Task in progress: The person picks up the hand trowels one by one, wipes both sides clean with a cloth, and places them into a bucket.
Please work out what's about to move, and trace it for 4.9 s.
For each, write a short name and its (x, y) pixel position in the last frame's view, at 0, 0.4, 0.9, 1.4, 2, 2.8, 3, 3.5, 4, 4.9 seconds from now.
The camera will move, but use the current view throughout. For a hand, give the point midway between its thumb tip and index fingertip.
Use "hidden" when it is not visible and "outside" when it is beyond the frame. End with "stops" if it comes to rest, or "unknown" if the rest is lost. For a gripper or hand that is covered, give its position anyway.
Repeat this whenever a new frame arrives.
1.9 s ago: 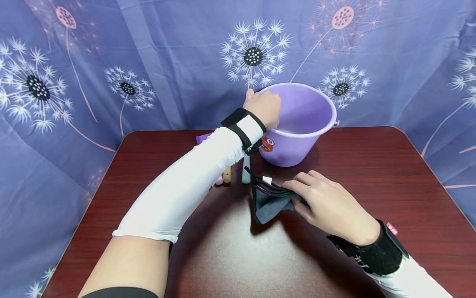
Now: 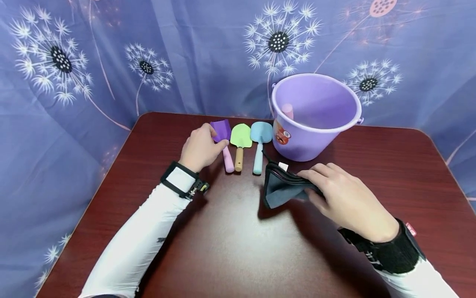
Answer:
purple trowel with pink handle: (225, 146) (224, 145) (221, 143) (212, 125) (218, 116) (259, 151) (260, 159) (267, 165) (266, 163) (263, 162)
folded gray and pink cloth: (286, 185) (286, 185) (286, 185) (288, 183) (289, 174) (285, 168) (287, 169) (297, 163) (309, 149) (299, 158)
left hand: (223, 139) (229, 154) (225, 158) (210, 139) (208, 138) (234, 169) (239, 173) (245, 180) stops
right hand: (305, 183) (304, 184) (304, 184) (306, 182) (312, 173) (314, 164) (311, 165) (322, 158) (336, 151) (310, 163)

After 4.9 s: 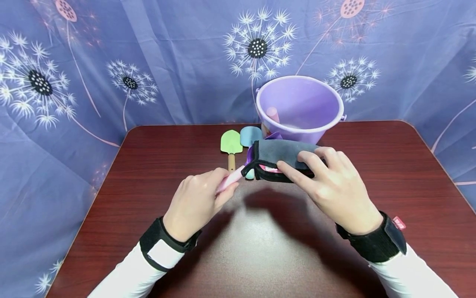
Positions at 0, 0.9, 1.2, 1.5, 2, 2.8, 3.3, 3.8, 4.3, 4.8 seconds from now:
purple trowel with pink handle: (246, 167) (249, 171) (250, 172) (249, 170) (252, 169) (245, 173) (252, 161) (249, 156) (250, 157) (253, 161)
folded gray and pink cloth: (282, 160) (279, 163) (287, 155) (293, 149) (291, 151) (281, 165) (283, 166) (292, 158) (296, 157) (289, 164)
left hand: (233, 185) (233, 192) (232, 193) (232, 191) (235, 189) (237, 179) (235, 174) (231, 171) (232, 171) (235, 175)
right hand: (293, 164) (286, 170) (295, 161) (304, 155) (301, 157) (288, 172) (291, 172) (302, 163) (306, 162) (299, 168)

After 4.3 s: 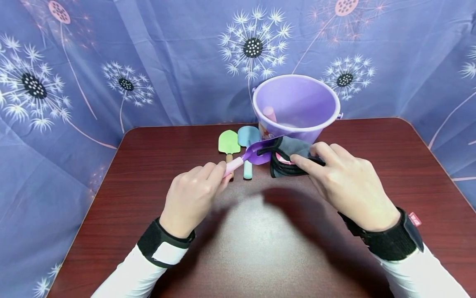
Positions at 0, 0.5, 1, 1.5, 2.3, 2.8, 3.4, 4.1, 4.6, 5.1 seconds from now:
purple trowel with pink handle: (246, 156) (250, 161) (247, 170) (253, 169) (250, 160) (248, 158) (247, 158) (248, 161) (242, 152) (240, 149)
folded gray and pink cloth: (292, 156) (286, 164) (279, 170) (280, 169) (297, 150) (298, 148) (291, 151) (277, 165) (277, 171) (277, 173)
left hand: (228, 171) (232, 175) (236, 180) (235, 181) (232, 176) (231, 175) (231, 175) (235, 178) (229, 171) (231, 172)
right hand: (303, 161) (295, 167) (288, 173) (289, 170) (309, 151) (310, 151) (303, 155) (287, 169) (287, 171) (290, 171)

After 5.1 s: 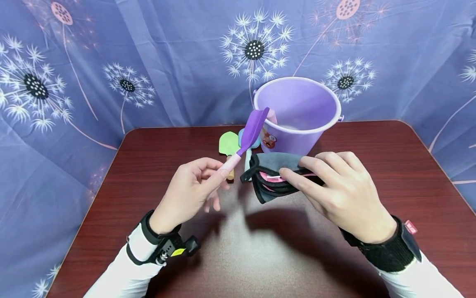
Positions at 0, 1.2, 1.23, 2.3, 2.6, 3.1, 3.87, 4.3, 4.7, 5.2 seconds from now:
purple trowel with pink handle: (242, 151) (255, 172) (255, 172) (250, 165) (249, 165) (247, 164) (237, 168) (234, 167) (233, 163) (242, 163)
folded gray and pink cloth: (278, 175) (297, 152) (298, 151) (289, 154) (280, 162) (273, 175) (287, 164) (291, 158) (291, 159) (283, 167)
left hand: (232, 174) (236, 189) (236, 189) (233, 184) (233, 184) (230, 183) (219, 180) (213, 178) (213, 177) (224, 179)
right hand: (292, 173) (316, 151) (317, 150) (303, 155) (292, 163) (283, 173) (297, 162) (304, 156) (303, 156) (293, 164)

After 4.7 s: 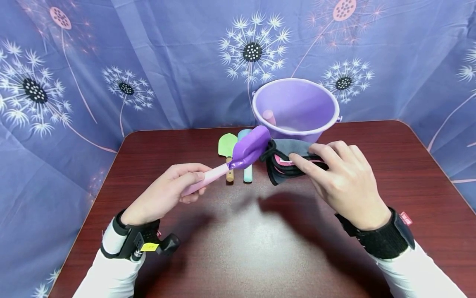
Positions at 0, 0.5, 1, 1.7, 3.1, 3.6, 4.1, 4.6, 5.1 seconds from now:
purple trowel with pink handle: (232, 165) (241, 164) (246, 165) (238, 161) (238, 164) (244, 166) (247, 168) (246, 171) (243, 171)
folded gray and pink cloth: (289, 160) (281, 169) (276, 175) (278, 173) (282, 169) (274, 178) (274, 179) (276, 178) (288, 163)
left hand: (212, 179) (223, 181) (229, 184) (220, 179) (221, 182) (227, 185) (232, 187) (231, 186) (227, 185)
right hand: (302, 157) (292, 165) (285, 173) (288, 169) (293, 165) (285, 174) (285, 175) (287, 172) (302, 159)

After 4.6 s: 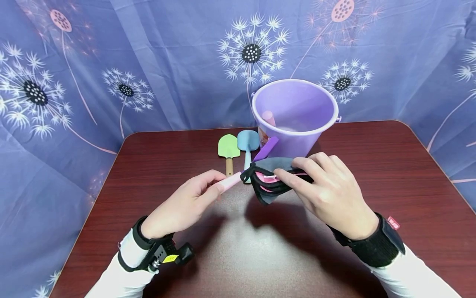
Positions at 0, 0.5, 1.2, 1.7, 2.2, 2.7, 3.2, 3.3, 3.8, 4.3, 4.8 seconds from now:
purple trowel with pink handle: (245, 171) (243, 171) (241, 172) (241, 171) (241, 169) (241, 164) (248, 149) (250, 142) (267, 110) (281, 101) (296, 113)
folded gray and pink cloth: (275, 178) (288, 163) (293, 156) (285, 167) (278, 175) (279, 174) (279, 176) (279, 176) (276, 179) (275, 183) (274, 185)
left hand: (231, 187) (226, 186) (221, 187) (223, 187) (224, 185) (223, 179) (225, 164) (229, 158) (250, 121) (269, 107) (286, 108)
right hand: (286, 173) (301, 159) (306, 153) (296, 162) (287, 171) (289, 171) (289, 173) (288, 174) (287, 178) (284, 181) (286, 182)

